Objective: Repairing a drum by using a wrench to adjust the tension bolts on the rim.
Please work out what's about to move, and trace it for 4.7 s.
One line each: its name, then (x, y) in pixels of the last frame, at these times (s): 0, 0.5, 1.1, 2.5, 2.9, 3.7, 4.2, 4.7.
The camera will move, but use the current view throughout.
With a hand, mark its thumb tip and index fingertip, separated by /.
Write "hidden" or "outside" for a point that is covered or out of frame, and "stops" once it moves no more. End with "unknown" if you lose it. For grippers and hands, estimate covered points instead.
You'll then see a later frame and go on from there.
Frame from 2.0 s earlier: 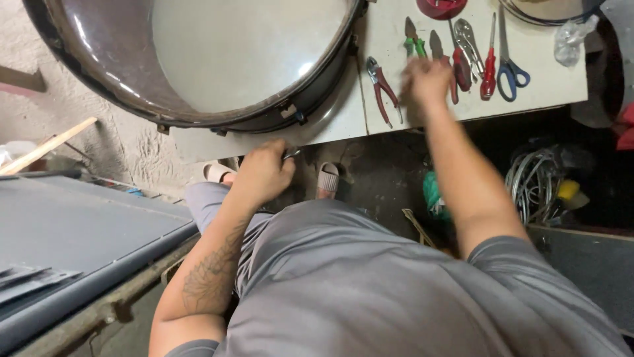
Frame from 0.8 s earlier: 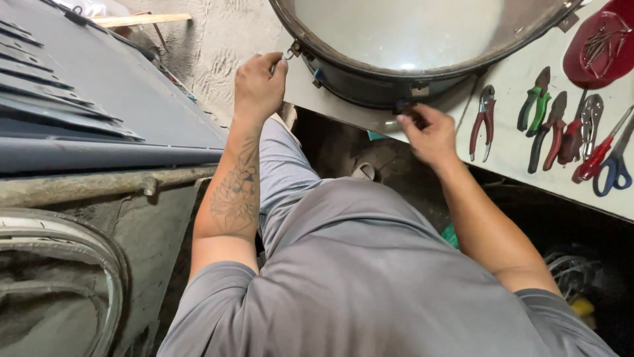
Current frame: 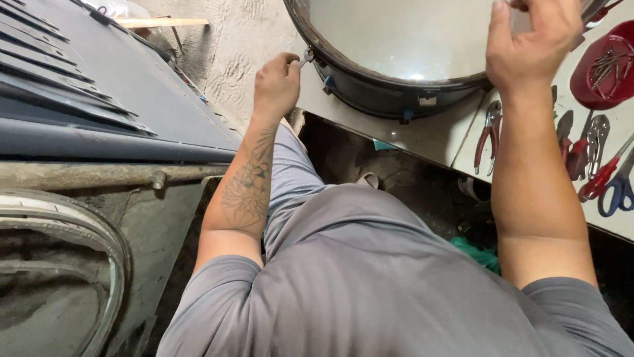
silver combination wrench: (300, 61) (338, 78) (295, 60) (297, 62) (323, 91) (342, 78) (297, 62) (325, 86)
left hand: (297, 61)/(298, 61) (326, 65)/(330, 71) (291, 58)/(292, 58) (298, 61)/(298, 66) (325, 77)/(325, 80) (330, 64)/(333, 71) (296, 60)/(297, 62) (318, 66)/(322, 73)
right hand: (501, 3)/(510, 6) (475, 10)/(489, 0) stops

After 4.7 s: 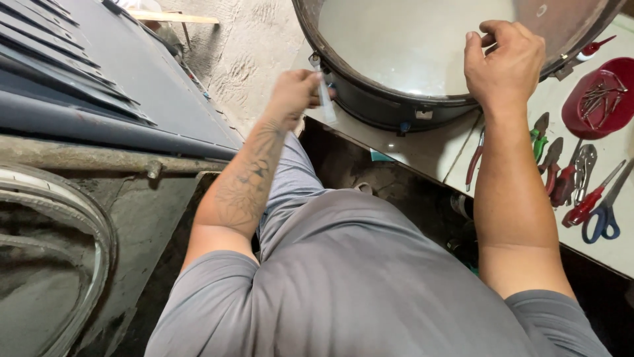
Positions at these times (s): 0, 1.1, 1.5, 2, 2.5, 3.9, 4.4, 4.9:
silver combination wrench: (324, 92) (341, 86) (306, 70) (317, 94) (301, 67) (298, 60) (325, 94) (298, 61)
black drum with clear head: (429, 46) (431, 48) (435, 49) (422, 55) (414, 45) hidden hidden (398, 53)
left hand: (319, 72)/(323, 80) (330, 74)/(332, 77) (303, 72)/(305, 72) (315, 74)/(319, 77) (297, 68)/(301, 70) (294, 57)/(299, 59) (327, 88)/(327, 91) (290, 60)/(295, 65)

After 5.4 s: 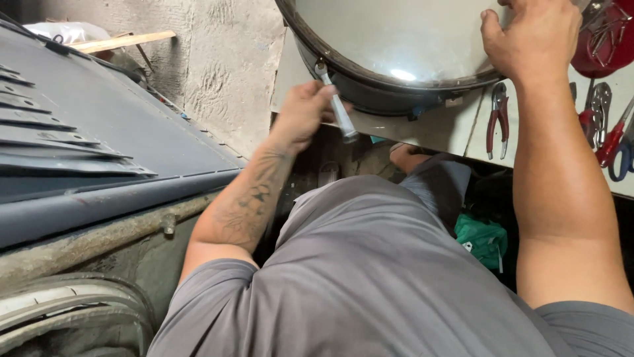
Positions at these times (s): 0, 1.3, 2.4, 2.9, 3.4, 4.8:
silver combination wrench: (337, 103) (342, 117) hidden (325, 94) (331, 137) (392, 113)
left hand: (334, 88)/(338, 93) (345, 115)/(349, 116) (345, 67)/(324, 80) (346, 106)/(334, 99) (333, 148)/(332, 138) (387, 116)/(388, 111)
right hand: (487, 11)/(506, 8) (490, 10)/(509, 7) (564, 50)/(566, 33) (539, 88)/(543, 88) (402, 112)/(408, 111) (414, 118)/(419, 115)

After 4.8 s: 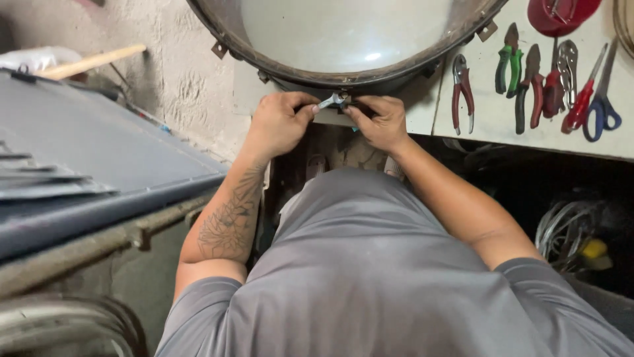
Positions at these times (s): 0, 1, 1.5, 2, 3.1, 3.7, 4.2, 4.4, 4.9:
silver combination wrench: (323, 104) (328, 110) (366, 139) (324, 116) (327, 146) (391, 150) (470, 144) stops
left hand: (316, 108)/(320, 102) (326, 114)/(322, 111) (365, 126)/(361, 128) (319, 125)/(320, 112) (324, 133)/(323, 137) (395, 140)/(390, 143) (470, 135)/(465, 143) (479, 136)/(471, 144) (475, 138)/(464, 153)
right hand: (348, 107)/(353, 103) (350, 104)/(358, 104) (345, 119)/(350, 98) (342, 99)/(347, 103) (348, 97)/(349, 97) (386, 126)/(394, 111) outside outside outside

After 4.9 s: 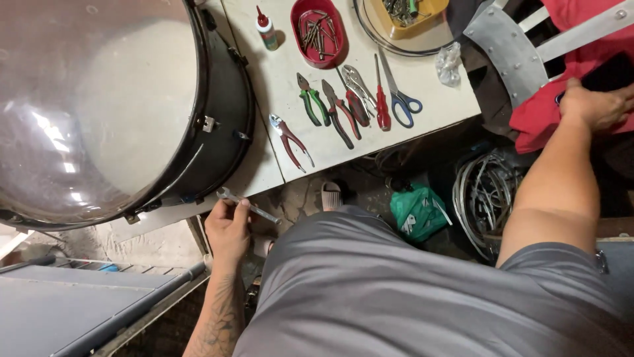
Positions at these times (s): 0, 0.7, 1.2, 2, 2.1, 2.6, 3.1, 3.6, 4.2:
silver combination wrench: (248, 205) (244, 215) (184, 241) (46, 249) (53, 240) (76, 260) (90, 237) (95, 267) (131, 239)
black drum with clear head: (114, 109) (114, 109) (114, 109) (115, 109) (115, 110) (113, 133) (125, 137) (133, 145) (137, 145)
smartphone: (602, 77) (600, 86) (541, 131) hidden hidden hidden hidden hidden hidden
left hand: (243, 199)/(243, 214) (239, 209)/(240, 223) (180, 233)/(180, 236) (69, 248)/(42, 234) (67, 234)/(49, 231) (78, 253)/(68, 249) (96, 232)/(78, 223) (109, 262)/(96, 256) (137, 243)/(134, 237)
right hand: (575, 78)/outside (566, 92)/(632, 108) (267, 204)/(271, 193) (144, 219)/(148, 210) (141, 220)/(147, 212) (148, 228)/(147, 229) (173, 183)/(169, 176) (163, 187)/(160, 185) (166, 184)/(165, 184)

